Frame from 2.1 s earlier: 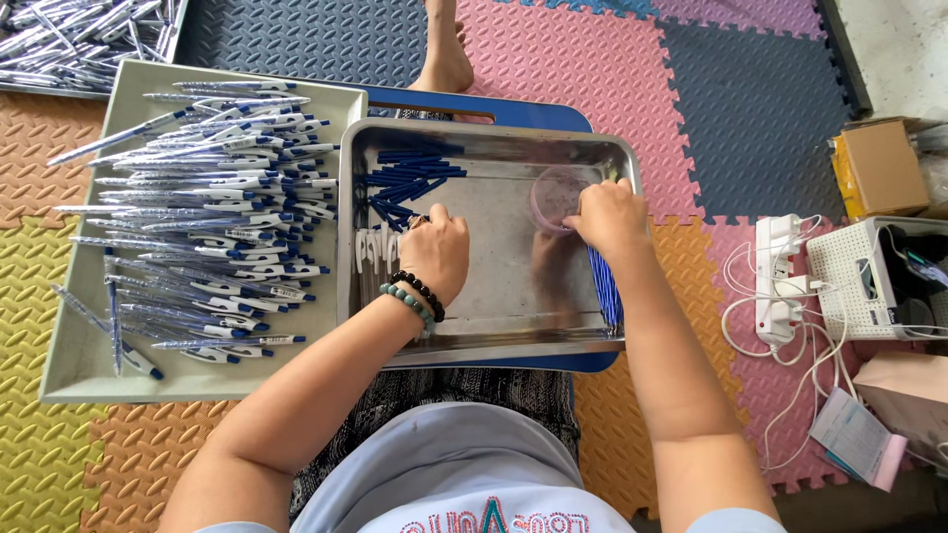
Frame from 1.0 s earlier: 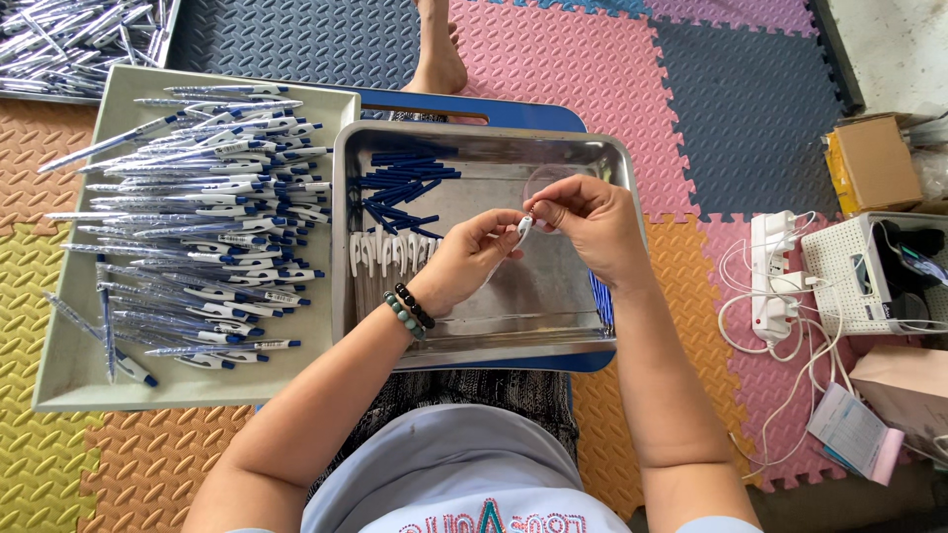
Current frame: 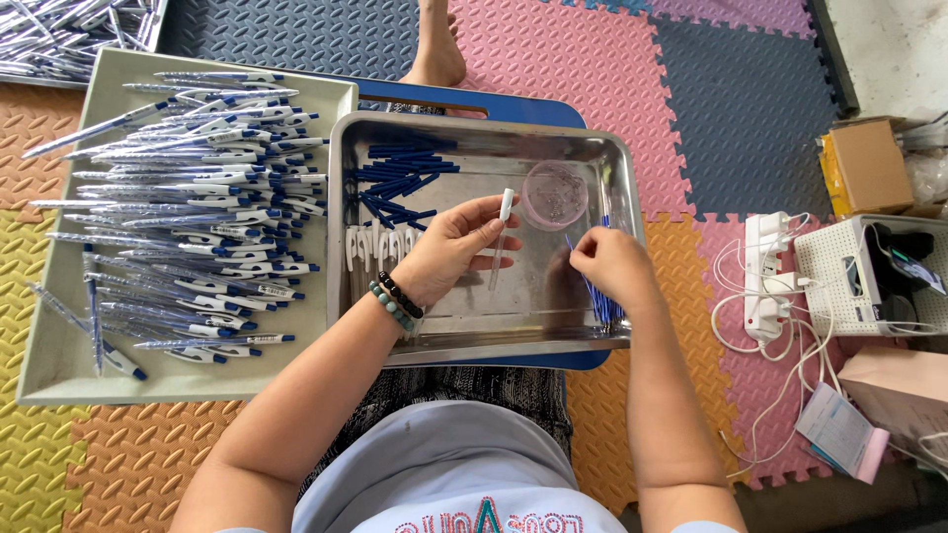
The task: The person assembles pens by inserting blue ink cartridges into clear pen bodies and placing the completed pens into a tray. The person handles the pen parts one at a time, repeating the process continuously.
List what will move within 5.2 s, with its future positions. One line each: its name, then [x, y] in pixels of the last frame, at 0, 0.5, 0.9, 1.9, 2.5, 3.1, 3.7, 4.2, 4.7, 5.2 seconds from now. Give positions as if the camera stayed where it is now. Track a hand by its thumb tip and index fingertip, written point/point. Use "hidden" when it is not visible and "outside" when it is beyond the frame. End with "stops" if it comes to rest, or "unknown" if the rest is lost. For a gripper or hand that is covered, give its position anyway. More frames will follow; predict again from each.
clear pen barrel with white clip: [501, 237] [516, 257] [513, 259] [454, 174] [483, 225] [492, 244] [501, 241] [498, 246] [499, 245] [510, 225]
thin blue ink cartridge: [584, 269] [592, 193] [552, 207] hidden hidden hidden hidden hidden hidden hidden
dark blue pen plunger: hidden hidden hidden hidden [547, 175] [535, 195] [528, 200] [531, 196] [530, 196] [521, 200]
left hand: [504, 223]/[515, 199] [518, 254]/[538, 233] [515, 251]/[534, 228] [446, 158]/[456, 117] [489, 212]/[500, 190] [498, 232]/[515, 211] [503, 235]/[522, 214] [503, 235]/[521, 212] [504, 234]/[524, 212] [509, 228]/[527, 206]
right hand: [575, 256]/[579, 257] [608, 180]/[650, 151] [563, 193]/[590, 167] [445, 234]/[451, 227] [571, 166]/[562, 164] [543, 175]/[543, 159] [531, 191]/[530, 176] [532, 187]/[541, 173] [533, 184]/[537, 171] [515, 199]/[510, 187]

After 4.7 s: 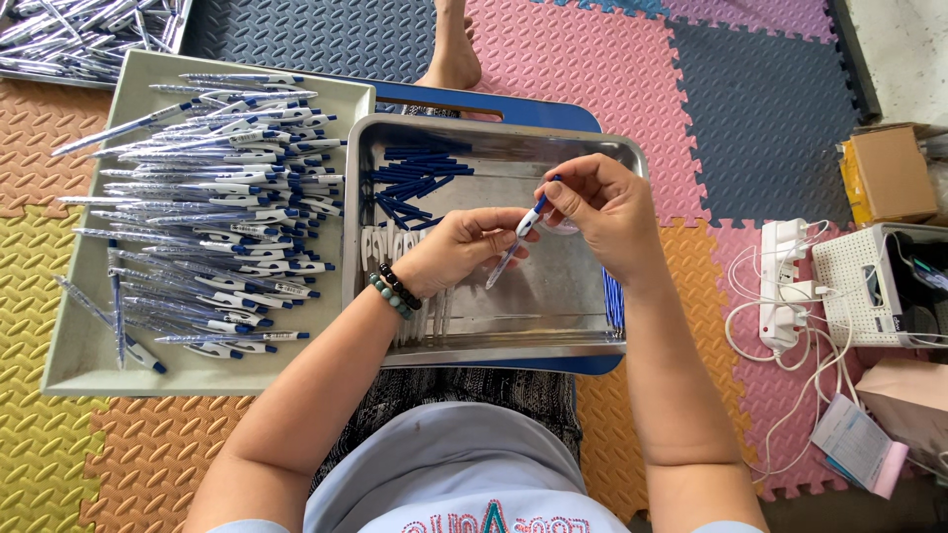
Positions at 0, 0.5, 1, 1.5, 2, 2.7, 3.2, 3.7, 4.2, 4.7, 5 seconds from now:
clear pen barrel with white clip: [511, 247] [522, 227] [520, 229] [509, 244] [503, 251] [501, 257] [329, 150] [257, 155] [196, 159] stops
clear pen barrel with white clip: hidden hidden hidden hidden hidden hidden [446, 284] [446, 284] [463, 257] [479, 230] [503, 242]
left hand: [516, 236]/[536, 214] [522, 230]/[540, 208] [517, 228]/[534, 206] [515, 229]/[532, 207] [517, 236]/[531, 217] [517, 238]/[529, 221] [350, 154]/[379, 130] [242, 146]/[264, 122] [470, 263]/[438, 238] [483, 245]/[472, 240] [517, 226]/[516, 212]
right hand: [546, 186]/[550, 174] [528, 201]/[524, 189] [535, 192]/[534, 174] [552, 181]/[560, 168] [540, 199]/[542, 196] [533, 201]/[542, 205] [558, 198]/[557, 188] [558, 207]/[555, 203] [580, 199]/[580, 195] [567, 195]/[570, 189] [578, 179]/[585, 171]

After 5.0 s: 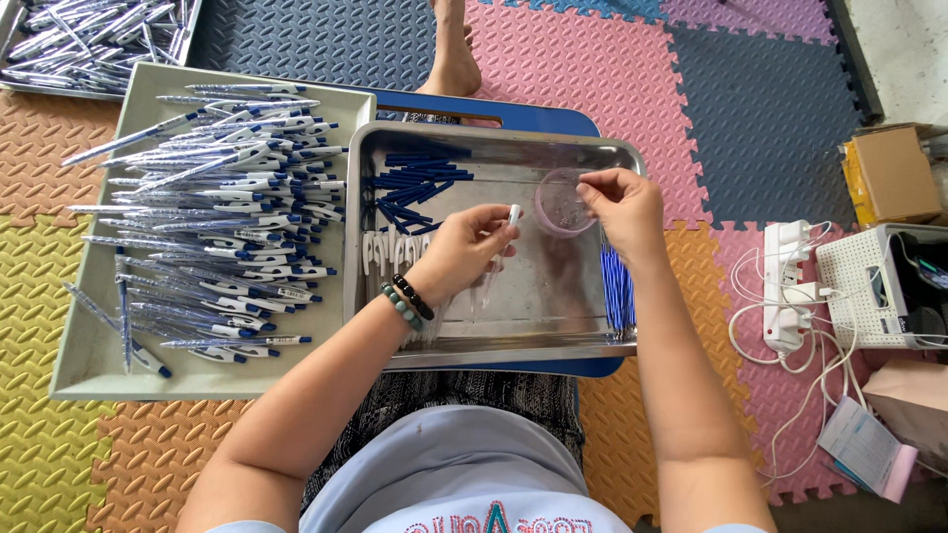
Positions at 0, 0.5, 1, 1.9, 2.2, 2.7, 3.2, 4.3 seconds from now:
clear pen barrel with white clip: [501, 247] [512, 255] [516, 255] [519, 278] [515, 274] [520, 275] [517, 270] [472, 216]
thin blue ink cartridge: hidden hidden hidden hidden [596, 285] [590, 208] [544, 220] hidden
left hand: [516, 231]/[515, 217] [524, 239]/[534, 219] [527, 243]/[538, 221] [531, 262]/[546, 244] [523, 256]/[537, 237] [523, 260]/[540, 242] [523, 253]/[539, 234] [472, 192]/[481, 165]
right hand: [577, 184]/[584, 176] [539, 205]/[553, 196] [537, 220]/[546, 210] [600, 265]/[604, 264] [593, 272]/[595, 272] [620, 187]/[642, 168] [545, 213]/[557, 197] [514, 213]/[513, 194]

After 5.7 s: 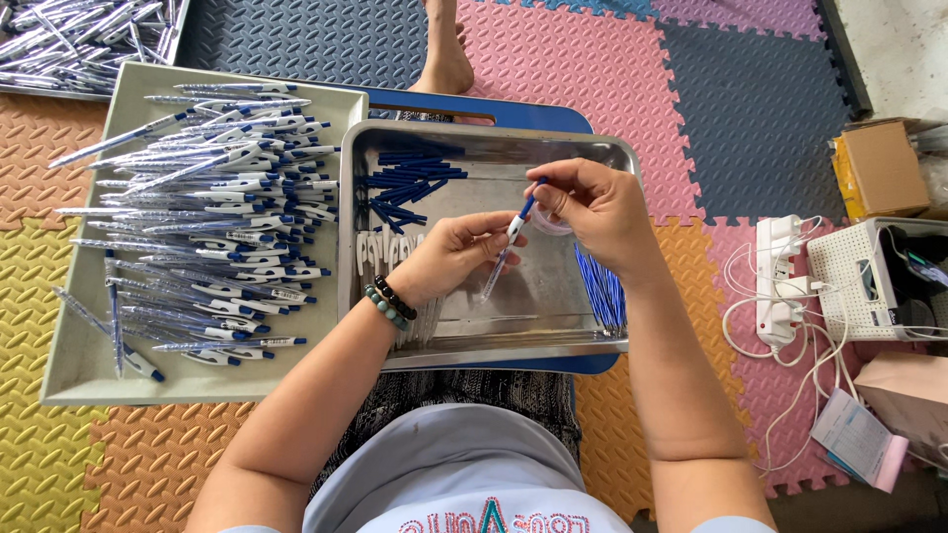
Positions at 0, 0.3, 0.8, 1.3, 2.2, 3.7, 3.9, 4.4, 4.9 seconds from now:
clear pen barrel with white clip: [502, 258] [503, 258] [501, 259] [500, 264] [499, 266] [500, 242] [348, 175] hidden hidden
left hand: [506, 238]/[521, 215] [505, 242]/[523, 219] [505, 242]/[522, 220] [507, 243]/[522, 225] [508, 247]/[525, 229] [504, 236]/[516, 214] [382, 186]/[405, 160] [241, 159]/[244, 130] [441, 255]/[432, 250]
right hand: [530, 189]/[531, 175] [524, 202]/[526, 186] [521, 202]/[525, 194] [515, 216]/[525, 215] [515, 219]/[521, 218] [532, 212]/[524, 201] [537, 222]/[528, 205] [508, 220]/[510, 207] [578, 190]/[578, 185]

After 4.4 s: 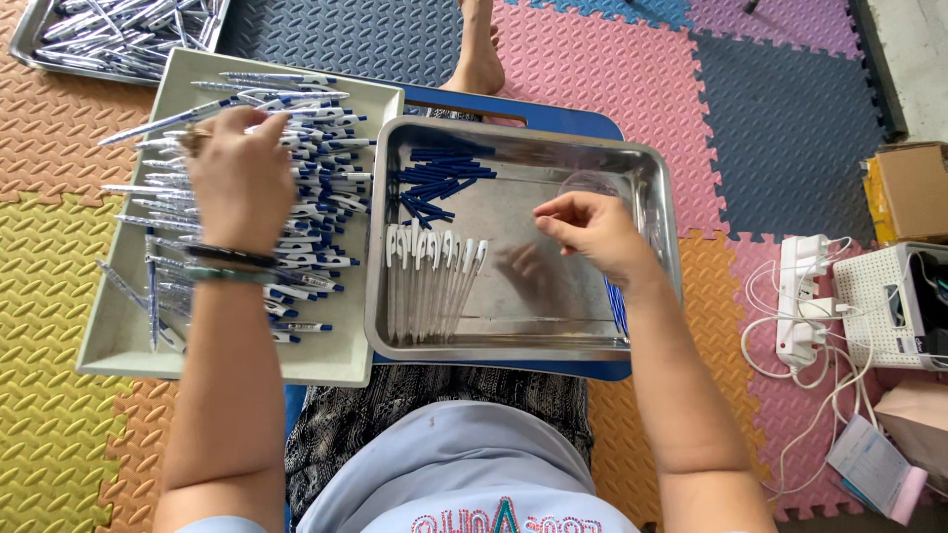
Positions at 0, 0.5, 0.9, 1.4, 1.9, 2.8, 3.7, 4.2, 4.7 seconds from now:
clear pen barrel with white clip: [459, 284] [459, 284] [459, 284] [517, 261] [594, 246] [597, 253] [597, 256] [586, 258] [535, 188]
thin blue ink cartridge: hidden hidden hidden hidden hidden [616, 289] [620, 203] [607, 207] hidden
left hand: [280, 147]/[286, 119] [466, 253]/[457, 247] [470, 263]/[461, 256] [486, 268]/[484, 269] [544, 243]/[546, 225] [559, 256]/[556, 232] [566, 262]/[564, 235] [561, 260]/[561, 231] [492, 182]/[484, 148]
right hand: [537, 222]/[540, 209] [606, 196]/[607, 191] [581, 218]/[584, 213] [594, 208]/[595, 200] [593, 190]/[600, 183] [607, 272]/[615, 269] [657, 177]/[679, 169] [632, 183]/[650, 172] [516, 185]/[510, 177]

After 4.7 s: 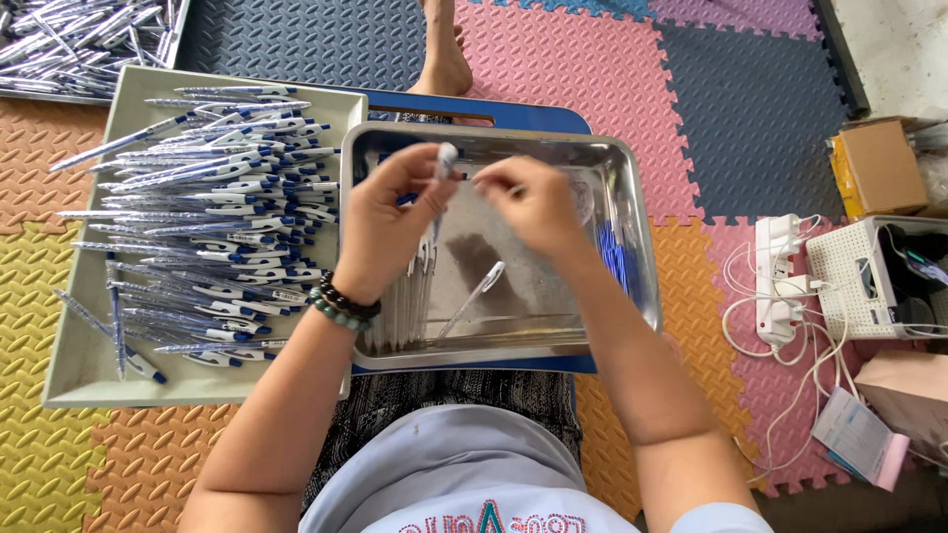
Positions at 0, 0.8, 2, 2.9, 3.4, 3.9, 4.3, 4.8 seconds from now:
clear pen barrel with white clip: [440, 192] [454, 211] [494, 236] [499, 233] [510, 242] [506, 245] [502, 252] [502, 256]
dark blue pen plunger: hidden [488, 193] [535, 183] [534, 183] [535, 191] [530, 199] hidden hidden
left hand: [454, 183]/[444, 150] [459, 212]/[464, 174] [502, 237]/[513, 206] [506, 231]/[514, 196] [514, 255]/[523, 204] [509, 258]/[521, 206] [505, 264]/[521, 214] [504, 266]/[523, 215]
right hand: [482, 185]/[475, 177] [505, 189]/[508, 180] [542, 174]/[541, 158] [530, 182]/[539, 169] [537, 176]/[541, 165] [530, 194]/[533, 192] [530, 197]/[538, 202] [533, 200]/[547, 210]

